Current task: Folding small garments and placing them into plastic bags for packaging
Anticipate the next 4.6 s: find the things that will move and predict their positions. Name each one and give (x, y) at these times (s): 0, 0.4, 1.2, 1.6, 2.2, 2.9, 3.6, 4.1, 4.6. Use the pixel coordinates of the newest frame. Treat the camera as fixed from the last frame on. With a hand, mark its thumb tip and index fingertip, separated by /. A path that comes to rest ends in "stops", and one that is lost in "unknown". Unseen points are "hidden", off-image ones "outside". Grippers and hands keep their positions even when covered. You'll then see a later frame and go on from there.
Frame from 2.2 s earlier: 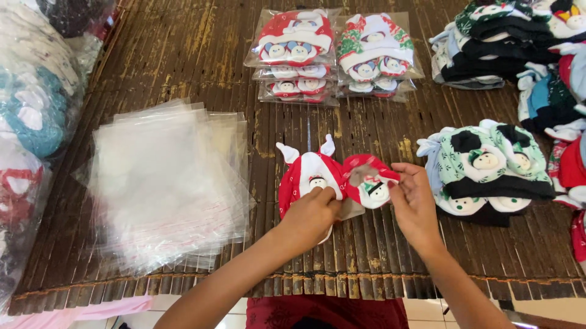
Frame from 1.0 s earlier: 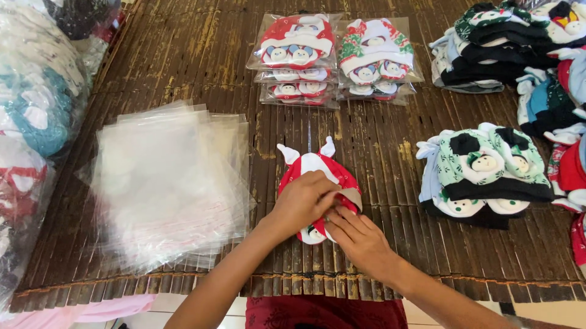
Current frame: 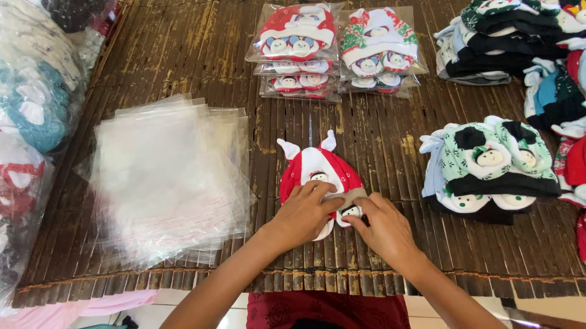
snowman baby bootie: (349, 214) (346, 214) hidden hidden (344, 216) (344, 216) (344, 216) (344, 216) (338, 221)
snowman baby bootie: (321, 230) (321, 230) (314, 226) (313, 227) (314, 228) (314, 228) (314, 228) (314, 228) (308, 230)
clear plastic bag: (167, 175) (167, 175) (167, 175) (167, 175) (167, 175) (234, 152) (280, 161) (283, 158) (282, 155)
left hand: (326, 216)/(339, 202) (324, 214)/(337, 206) (299, 228)/(303, 209) (295, 227)/(303, 216) (230, 211)/(236, 202) (268, 180)/(268, 179) (274, 194)/(279, 183) (298, 200)/(295, 198) (291, 193)/(295, 192)
right hand: (348, 221)/(357, 206) (351, 223)/(352, 210) (316, 228)/(322, 214) (323, 231)/(320, 220) (355, 193)/(351, 190) (324, 207)/(322, 173) (338, 175)/(332, 177) (326, 187)/(339, 182) (314, 191)/(317, 175)

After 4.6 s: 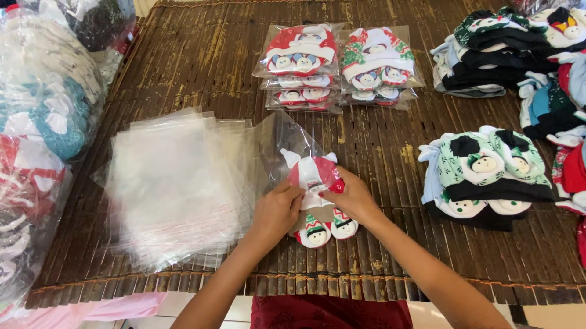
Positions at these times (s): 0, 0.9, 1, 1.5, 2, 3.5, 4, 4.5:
red and white baby hat: (315, 186) (333, 218) stops
snowman baby bootie: (343, 225) (370, 254) (369, 252) hidden hidden (369, 245) (364, 249) (362, 251)
snowman baby bootie: (314, 234) (344, 265) stops
clear plastic bag: (289, 160) (301, 168) (302, 165) (291, 157) (290, 156) (298, 154) stops
left hand: (298, 198)/(301, 197) (314, 197)/(317, 198) (319, 199)/(321, 196) (310, 179)/(313, 176) (313, 186)/(319, 169) (312, 200)/(317, 177) (318, 196)/(323, 184) (318, 206)/(323, 187)
right hand: (320, 197)/(322, 181) (347, 225)/(355, 190) (335, 211)/(350, 188) (317, 234)/(313, 217) (311, 226)/(310, 217) (337, 183)/(343, 187) (304, 219)/(300, 201) (309, 216)/(303, 197)

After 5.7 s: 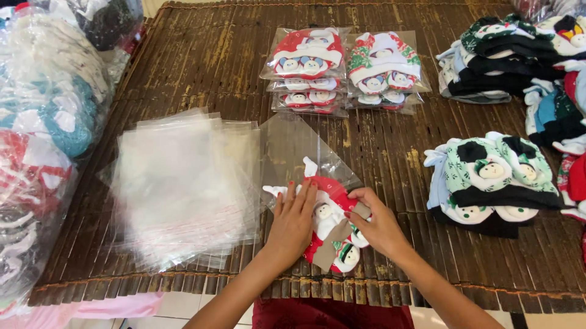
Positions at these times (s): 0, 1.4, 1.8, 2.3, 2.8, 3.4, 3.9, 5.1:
red and white baby hat: (325, 212) (308, 176) (309, 182) (320, 195) (313, 187) (305, 181) (293, 166) (291, 165)
snowman baby bootie: (360, 236) (334, 204) (333, 210) (345, 232) (344, 219) hidden hidden (315, 190)
snowman baby bootie: (346, 256) (311, 216) (308, 214) (320, 239) hidden hidden hidden (289, 199)
clear plastic bag: (307, 166) (300, 165) (303, 173) (315, 188) (311, 180) (309, 185) (301, 179) (296, 186)
left hand: (307, 217)/(315, 184) (311, 230)/(305, 187) (301, 221)/(303, 203) (318, 244)/(318, 213) (317, 228)/(325, 204) (313, 240)/(323, 212) (308, 232)/(317, 209) (250, 227)/(252, 225)
right hand: (348, 217)/(348, 197) (352, 202)/(340, 162) (351, 206)/(340, 193) (368, 237)/(366, 222) (331, 246)/(322, 231) (320, 237)/(301, 202) (291, 225)/(289, 189) (356, 193)/(351, 196)

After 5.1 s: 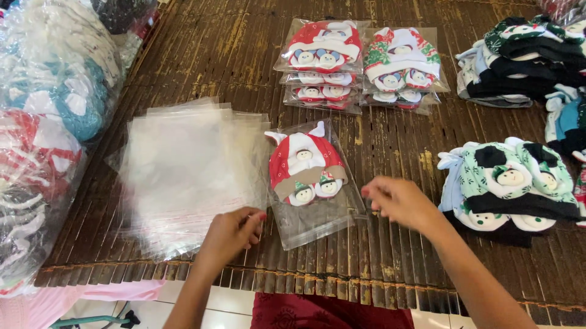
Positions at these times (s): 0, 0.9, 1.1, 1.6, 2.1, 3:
red and white baby hat: (305, 159) (316, 154) (318, 162) (317, 161) (371, 129) (404, 34)
snowman baby bootie: (328, 186) (340, 169) (343, 189) (340, 191) (389, 173) (422, 61)
snowman baby bootie: (301, 194) (311, 177) (315, 195) (314, 196) (356, 174) (396, 62)
clear plastic bag: (309, 181) (318, 163) (321, 173) (320, 171) (372, 144) (406, 41)
left hand: (261, 219)/(264, 217) (279, 198)/(279, 199) (278, 206)/(286, 210) (289, 192)/(278, 183) (331, 169)/(329, 143) (378, 56)/(377, 53)
right hand: (370, 191)/(365, 194) (375, 171)/(372, 172) (375, 195)/(372, 195) (363, 178)/(368, 170) (422, 163)/(409, 148) (452, 65)/(438, 51)

